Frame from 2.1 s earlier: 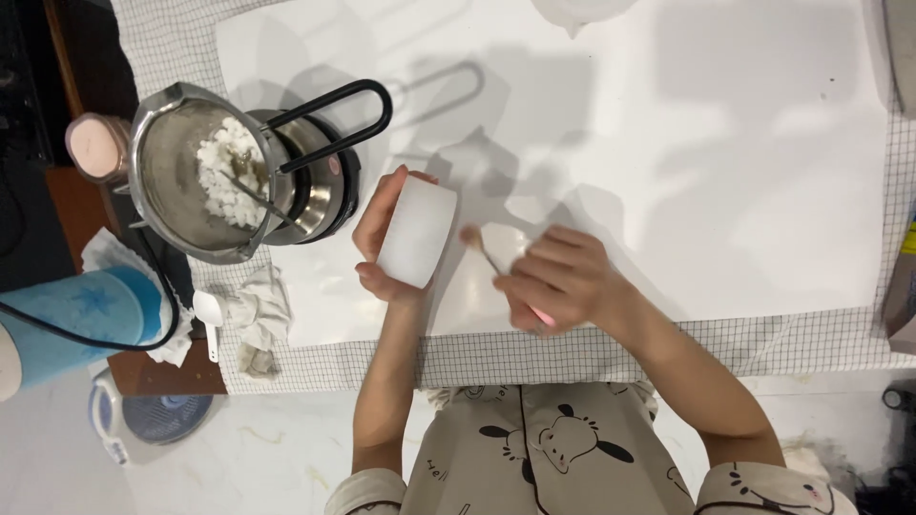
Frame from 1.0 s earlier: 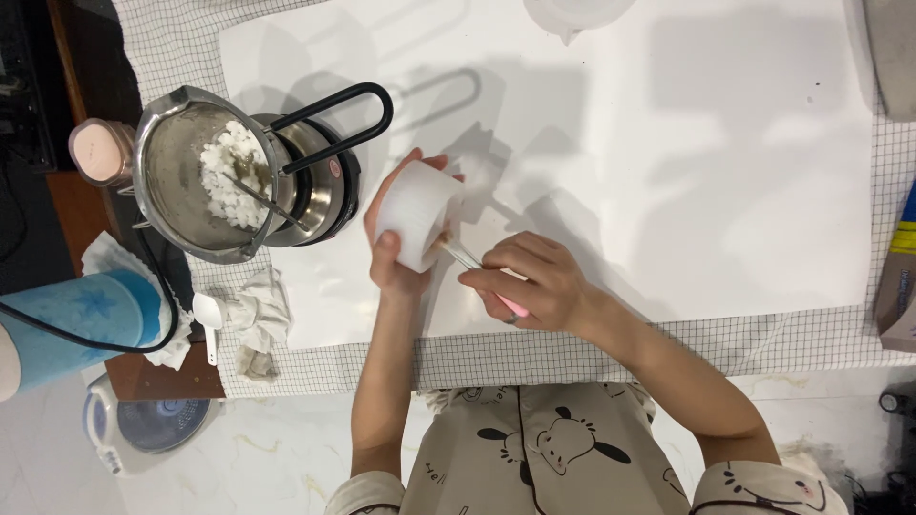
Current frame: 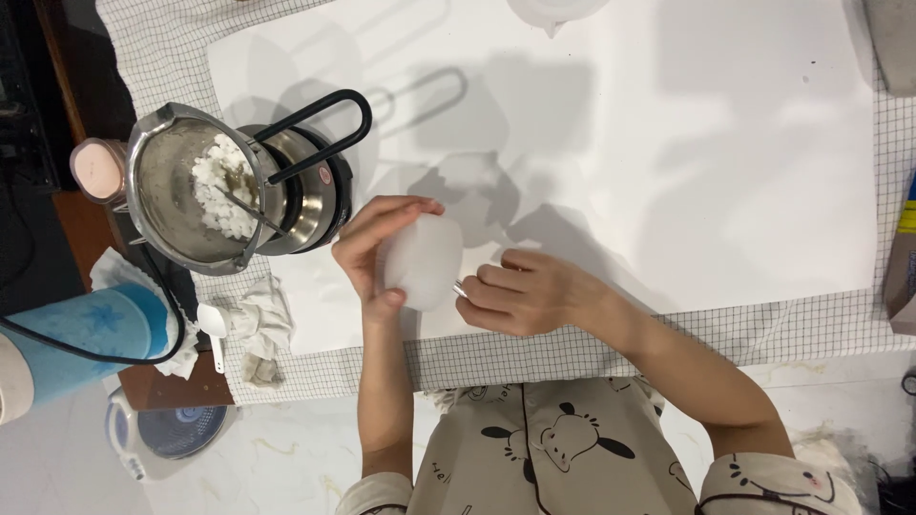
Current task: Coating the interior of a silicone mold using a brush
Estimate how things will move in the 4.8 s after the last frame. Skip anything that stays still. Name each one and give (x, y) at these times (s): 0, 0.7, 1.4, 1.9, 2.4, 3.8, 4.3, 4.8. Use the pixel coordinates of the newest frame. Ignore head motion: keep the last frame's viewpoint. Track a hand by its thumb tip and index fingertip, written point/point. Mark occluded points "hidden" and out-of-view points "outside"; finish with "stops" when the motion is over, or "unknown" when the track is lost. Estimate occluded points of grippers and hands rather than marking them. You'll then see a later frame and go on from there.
translucent white silicone mold: (424, 262) (414, 261) (440, 207) (448, 189) (440, 156) (421, 119) (380, 115) (403, 167)
pink-handled brush: (464, 293) (471, 291) (475, 242) (526, 253) (504, 223) (474, 214) (468, 196) (572, 240)
left hand: (396, 306)/(421, 212) (395, 310)/(423, 217) (416, 243)/(438, 162) (423, 170)/(405, 125) (378, 184)/(459, 88) (375, 133)/(398, 70) (295, 133)/(396, 99) (318, 144)/(387, 131)
right hand: (456, 297)/(471, 295) (477, 290)/(475, 296) (480, 250)/(462, 251) (499, 231)/(516, 239) (491, 230)/(508, 213) (464, 223)/(469, 204) (483, 205)/(467, 200) (536, 213)/(533, 201)

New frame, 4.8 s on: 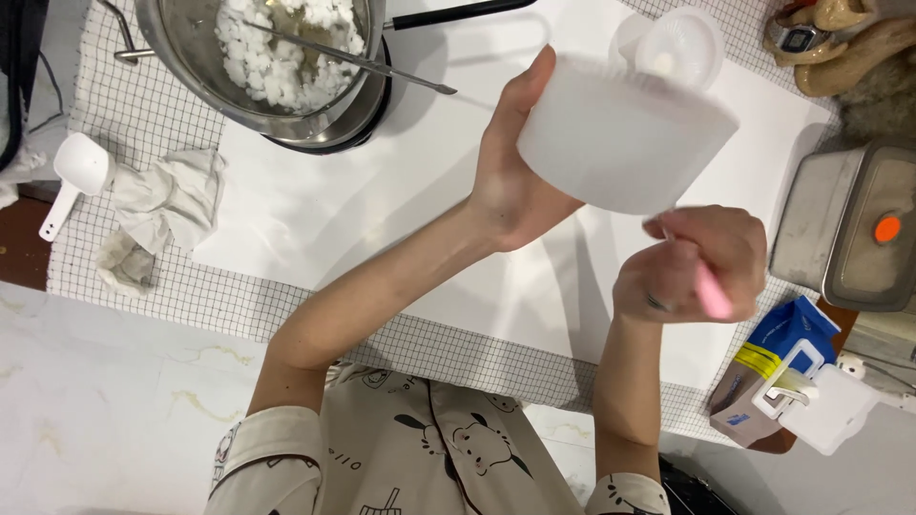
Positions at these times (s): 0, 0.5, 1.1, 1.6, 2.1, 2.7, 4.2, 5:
translucent white silicone mold: (625, 136) (620, 86) (603, 98) (605, 93) (582, 91) (585, 101) (562, 155) (569, 103)
pink-handled brush: (698, 278) (627, 196) (636, 213) (656, 209) (612, 230) (625, 243) hidden (606, 248)
left hand: (542, 54)/(637, 93) (578, 64)/(628, 62) (547, 71)/(596, 77) (548, 68)/(604, 72) (514, 65)/(583, 42) (511, 86)/(577, 56) (475, 142)/(556, 80) (468, 108)/(561, 51)
right hand: (686, 241)/(660, 227) (644, 200)/(614, 191) (637, 206)/(614, 194) (654, 211)/(629, 202) (616, 236)/(595, 215) (615, 249)/(590, 230) (660, 217)/(637, 182) (613, 276)/(607, 257)

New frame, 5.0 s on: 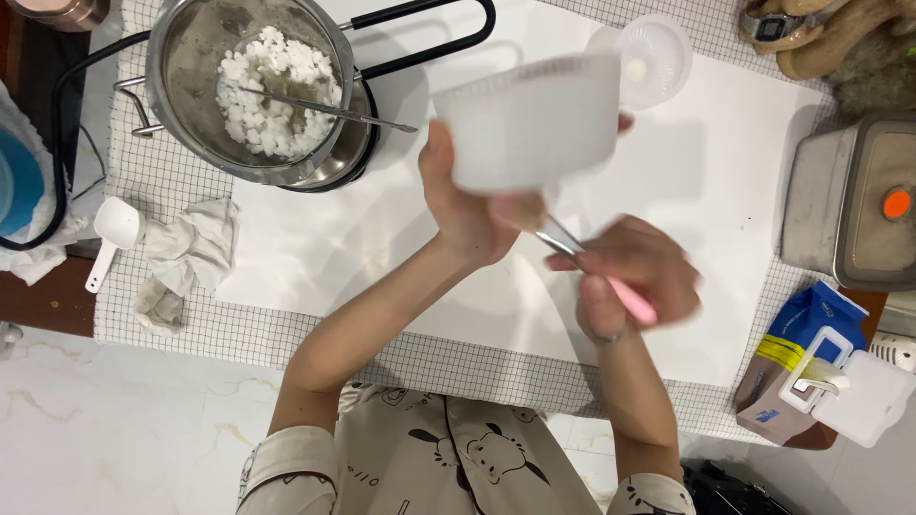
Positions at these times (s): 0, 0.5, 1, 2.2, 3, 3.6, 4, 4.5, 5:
translucent white silicone mold: (530, 123) (559, 160) (564, 182) (543, 143) (600, 157) (544, 150) (546, 156) (545, 158) (536, 151)
pink-handled brush: (575, 253) (585, 281) (596, 310) (537, 269) (599, 264) (579, 253) (557, 258) (588, 256) (545, 248)
left hand: (437, 138)/(517, 78) (474, 186)/(550, 138) (489, 201)/(550, 146) (463, 145)/(535, 80) (521, 136)/(587, 51) (424, 131)/(552, 92) (425, 117)/(581, 95) (437, 107)/(600, 104) (451, 101)/(611, 106)
right hand: (583, 279)/(579, 262) (545, 267)/(548, 265) (581, 304)/(570, 291) (541, 273)/(520, 268) (581, 241)/(594, 243) (555, 237)/(561, 220) (556, 235)/(549, 232) (585, 263)/(562, 239) (545, 251)/(527, 234)

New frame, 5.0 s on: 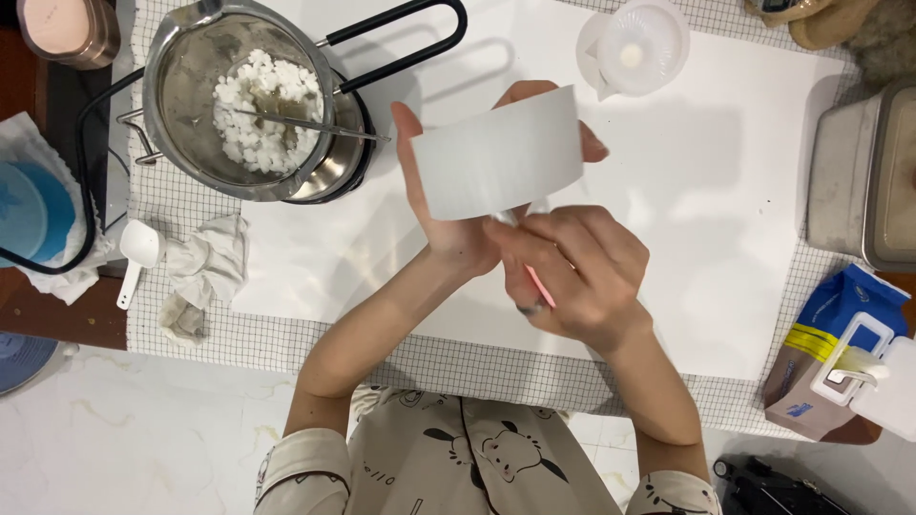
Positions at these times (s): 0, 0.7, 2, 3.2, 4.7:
translucent white silicone mold: (498, 153) (519, 110) (464, 114) (547, 153) (545, 152)
pink-handled brush: (520, 249) (536, 232) (565, 234) (627, 243) (634, 256)
left hand: (408, 111)/(571, 102) (399, 110)/(589, 89) (369, 130)/(509, 45) (490, 155)/(544, 85) (501, 155)/(539, 87)
right hand: (516, 253)/(503, 236) (547, 241)/(534, 230) (596, 236)/(570, 225) (628, 254)/(599, 233) (637, 259)/(603, 245)

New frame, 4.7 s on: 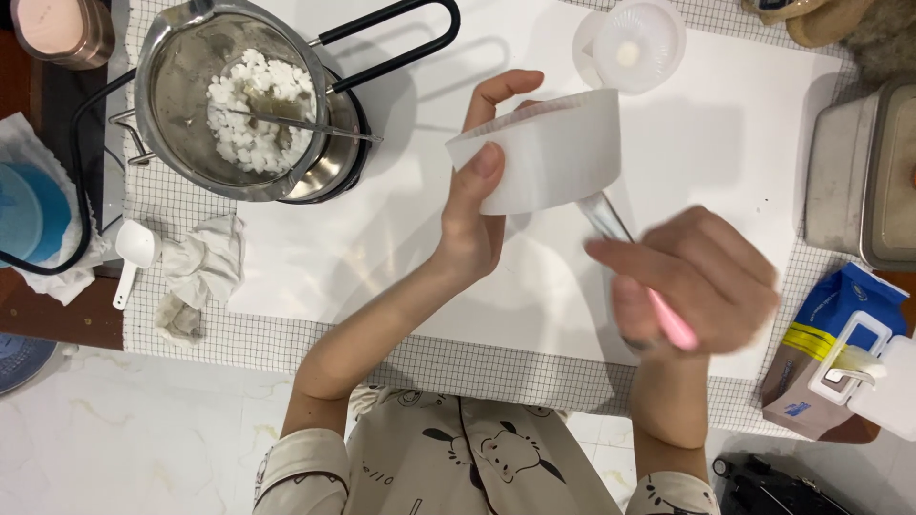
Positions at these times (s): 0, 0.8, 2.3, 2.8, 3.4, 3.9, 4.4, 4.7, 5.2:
translucent white silicone mold: (540, 153) (541, 143) (528, 112) (530, 102) (526, 125) (593, 144) (553, 110) (553, 121) (550, 118)
pink-handled brush: (630, 257) (624, 250) (593, 243) (564, 243) (614, 238) (635, 237) (588, 217) (597, 241) (565, 209)
left hand: (495, 156)/(534, 87) (484, 128)/(552, 97) (469, 98)/(520, 97) (455, 77)/(533, 83) (457, 115)/(521, 108) (507, 113)/(566, 92) (492, 118)/(567, 102) (488, 118)/(577, 100) (492, 121)/(565, 85)
right hand: (632, 260)/(599, 246) (619, 257)/(589, 241) (603, 243)/(566, 244) (591, 251)/(545, 251) (622, 235)/(584, 248) (642, 250)/(600, 242) (582, 241)/(554, 225) (587, 260)/(559, 249) (554, 230)/(538, 223)

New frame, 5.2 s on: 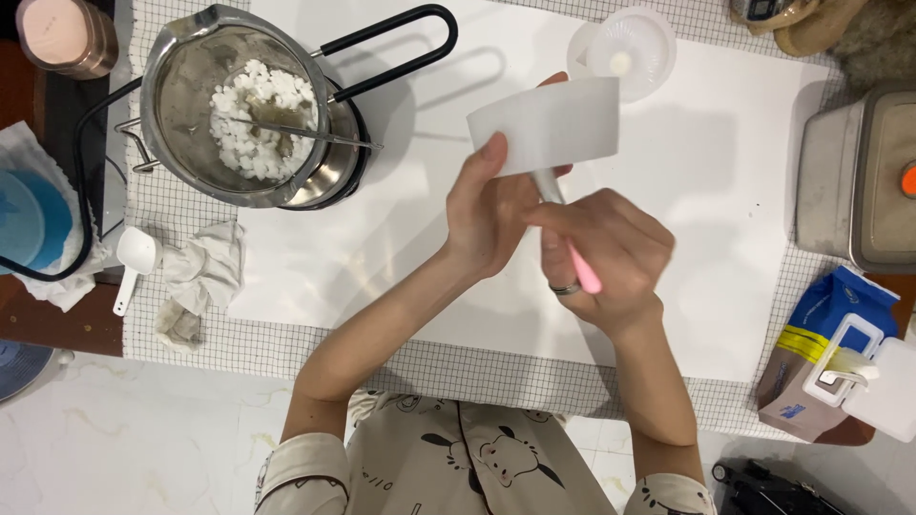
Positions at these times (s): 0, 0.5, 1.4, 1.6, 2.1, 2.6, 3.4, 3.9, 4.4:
translucent white silicone mold: (545, 126) (545, 135) (545, 117) (547, 123) (549, 125) (550, 122) (570, 138) (540, 143) (539, 151)
pink-handled brush: (560, 213) (596, 251) (545, 211) (565, 242) (552, 227) (585, 232) (577, 235) (547, 232) (588, 257)
left hand: (489, 129)/(559, 94) (503, 144)/(550, 81) (475, 132)/(549, 119) (479, 131)/(548, 112) (483, 134)/(553, 122) (490, 139)/(557, 122) (516, 141)/(563, 109) (524, 158)/(540, 71) (511, 168)/(541, 74)
right hand: (550, 233)/(534, 228) (598, 244)/(559, 257) (544, 228)/(523, 230) (557, 259)/(535, 255) (550, 240)/(530, 244) (572, 242)/(548, 241) (587, 235)/(550, 249) (563, 238)/(527, 247) (588, 255)/(555, 267)

